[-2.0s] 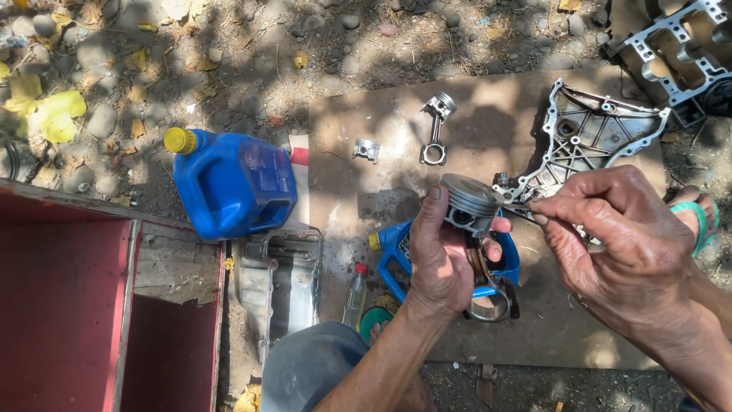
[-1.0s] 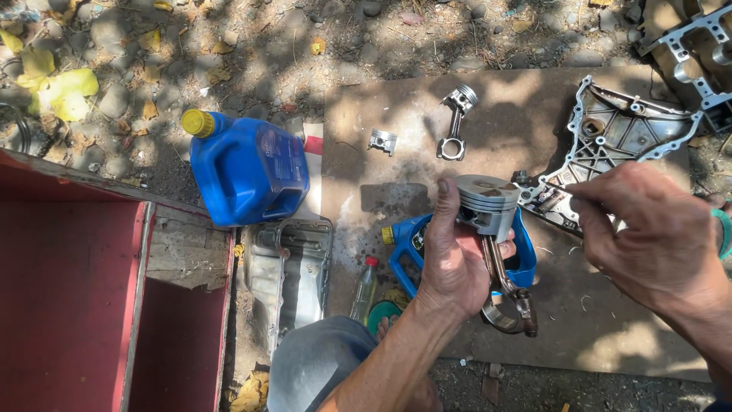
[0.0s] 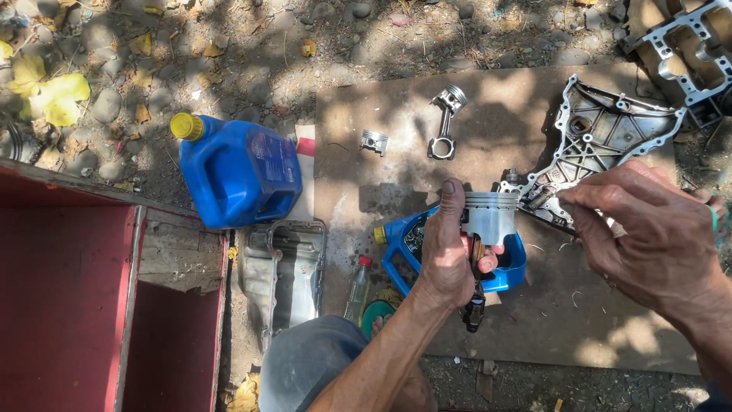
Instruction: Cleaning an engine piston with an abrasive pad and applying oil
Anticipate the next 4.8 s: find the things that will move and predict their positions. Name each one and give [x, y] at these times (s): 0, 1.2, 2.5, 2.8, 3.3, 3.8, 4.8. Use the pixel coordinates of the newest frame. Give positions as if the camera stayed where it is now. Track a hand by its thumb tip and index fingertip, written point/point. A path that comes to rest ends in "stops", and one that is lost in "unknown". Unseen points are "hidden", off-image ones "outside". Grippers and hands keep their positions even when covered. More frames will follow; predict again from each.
silver piston with dark connecting rod: [489, 220] [483, 224] [420, 178] [418, 191] [447, 210] [464, 219] [484, 213]
dark abrasive pad: hidden hidden hidden hidden [524, 220] [492, 220] [498, 228]
thin metal scraper: [551, 192] [528, 206] hidden hidden hidden hidden hidden
left hand: [445, 189]/[494, 212] [449, 190]/[501, 201] [444, 181]/[442, 157] [444, 176]/[431, 173] [435, 167]/[436, 184] [444, 184]/[464, 193] [463, 190]/[481, 200]
right hand: [572, 203]/[575, 201] [555, 214]/[555, 205] [492, 262]/[491, 252] [475, 260]/[474, 250] [527, 227]/[534, 226] [472, 206]/[487, 214] [472, 222]/[486, 241]

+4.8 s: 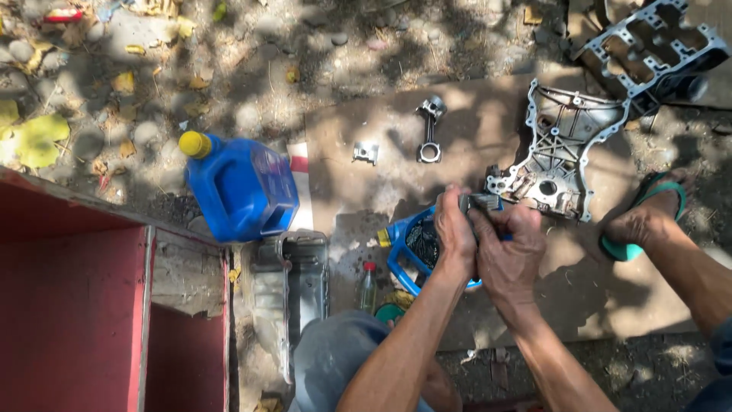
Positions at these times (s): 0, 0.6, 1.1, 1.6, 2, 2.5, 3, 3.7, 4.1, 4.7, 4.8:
dark abrasive pad: [494, 215] [507, 193] [474, 214] [480, 200] [486, 193] [503, 213] [514, 188] [507, 212] [499, 203] [526, 196] [509, 201]
left hand: [455, 186]/[471, 195] [456, 180]/[465, 180] [441, 178]/[461, 191] [456, 192]/[461, 186] [456, 185]/[470, 185] [442, 181]/[459, 195] [490, 189]/[486, 187] [454, 176]/[465, 197] [460, 174]/[473, 197] [477, 168]/[475, 199] [455, 173]/[462, 188]
right hand: [469, 213]/[484, 229] [504, 197]/[519, 201] [475, 237]/[472, 216] [433, 264]/[476, 209] [443, 233]/[486, 194] [474, 214]/[498, 202] [510, 182]/[515, 181] [486, 198]/[495, 219] [484, 191]/[497, 204] [508, 176]/[510, 197] [489, 188]/[497, 211]

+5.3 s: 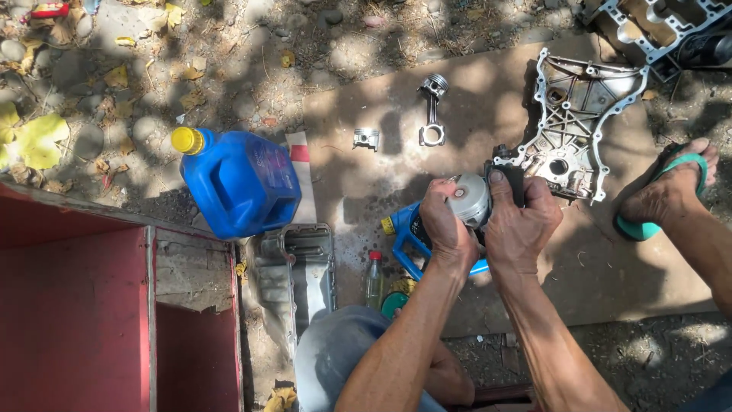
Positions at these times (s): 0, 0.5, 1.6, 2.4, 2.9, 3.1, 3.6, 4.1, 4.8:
silver piston with dark connecting rod: [469, 200] [461, 189] [457, 189] [463, 187] [474, 194] [465, 192] [466, 191] [467, 196] [478, 197]
dark abrasive pad: [508, 183] [491, 200] [498, 181] [501, 173] [504, 168] [494, 186] [501, 165] [499, 179] [519, 161]
left hand: [454, 185]/[464, 187] [447, 178]/[453, 185] [431, 172]/[436, 172] [441, 168]/[448, 172] [472, 161]/[475, 175] [450, 158]/[458, 161] [451, 172]/[461, 157] [454, 180]/[468, 166] [430, 161]/[472, 173]
right hand: [495, 170]/[502, 195] [478, 186]/[491, 208] [487, 171]/[498, 196] [481, 162]/[499, 184] [489, 154]/[499, 177] [483, 183]/[490, 194] [489, 164]/[492, 177] [482, 178]/[490, 189] [501, 159]/[507, 171]

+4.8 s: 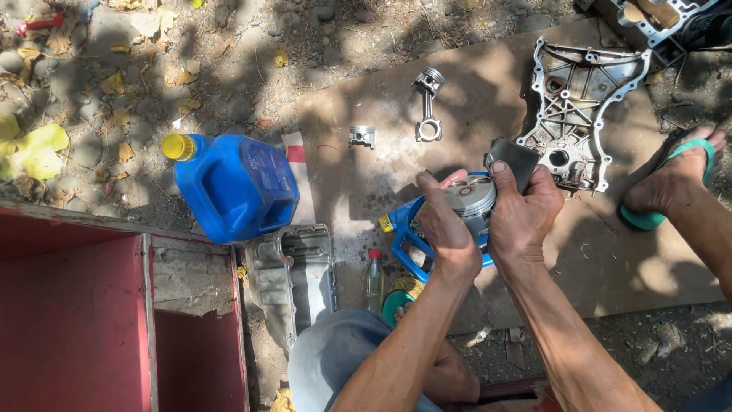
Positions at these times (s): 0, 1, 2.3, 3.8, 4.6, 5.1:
silver piston with dark connecting rod: [472, 200] [461, 193] [470, 178] [491, 199] [482, 200] [485, 191]
dark abrasive pad: [514, 162] [493, 163] [509, 221] [533, 178] [523, 195] [524, 196]
left hand: [422, 167]/[467, 176] [445, 166]/[455, 166] [437, 152]/[470, 166] [463, 182]/[493, 174] [467, 170]/[487, 174] [462, 160]/[488, 160]
right hand: [495, 161]/[501, 174] [475, 163]/[481, 178] [500, 217]/[502, 220] [525, 180]/[513, 176] [496, 215]/[515, 183] [512, 209]/[524, 208]

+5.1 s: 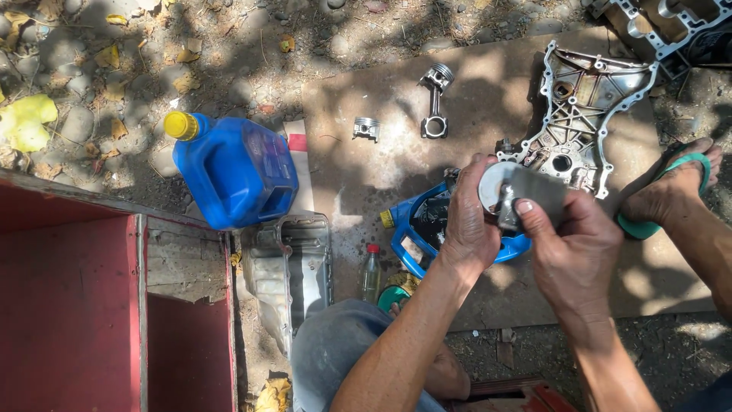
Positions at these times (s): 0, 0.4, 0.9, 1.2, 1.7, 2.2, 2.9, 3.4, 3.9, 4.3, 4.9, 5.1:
silver piston with dark connecting rod: [496, 190] [494, 178] [493, 177] [493, 175] [500, 179] [483, 190] [505, 175] [484, 193] [478, 191] [471, 194] [477, 196] [478, 195]
dark abrasive pad: [536, 197] [495, 195] [488, 178] [491, 177] [495, 184] [490, 166] [568, 188] [529, 180] [519, 187] [511, 190] [511, 203] [525, 180]
left hand: [477, 157]/[502, 159] [466, 153]/[474, 151] [467, 162]/[485, 164] [464, 160]/[483, 158] [483, 155]/[495, 153] [479, 161]/[488, 164] [476, 162]/[495, 139] [466, 161]/[468, 165] [463, 159]/[467, 160] [452, 165]/[460, 167] [455, 162]/[473, 167] [458, 161]/[475, 168]
right hand: [523, 209]/[535, 209] [484, 197]/[502, 210] [479, 182]/[502, 202] [477, 182]/[503, 204] [478, 187]/[505, 209] [484, 168]/[509, 190] [559, 192]/[573, 175] [513, 170]/[522, 181] [504, 169]/[510, 189] [489, 176]/[500, 199] [503, 191]/[520, 211] [513, 166]/[523, 188]

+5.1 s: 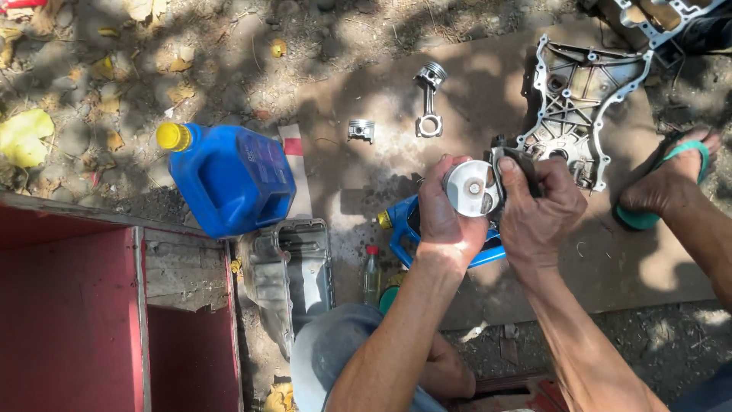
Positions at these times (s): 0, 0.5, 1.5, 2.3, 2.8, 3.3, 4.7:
dark abrasive pad: [518, 171] [516, 202] [484, 189] [493, 171] [502, 163] [485, 190] [490, 193]
right hand: [506, 157]/[516, 179] [502, 198]/[511, 215] [469, 197]/[493, 224] [481, 176]/[513, 198] [492, 166]/[520, 184] [466, 200]/[487, 212] [478, 198]/[498, 214]

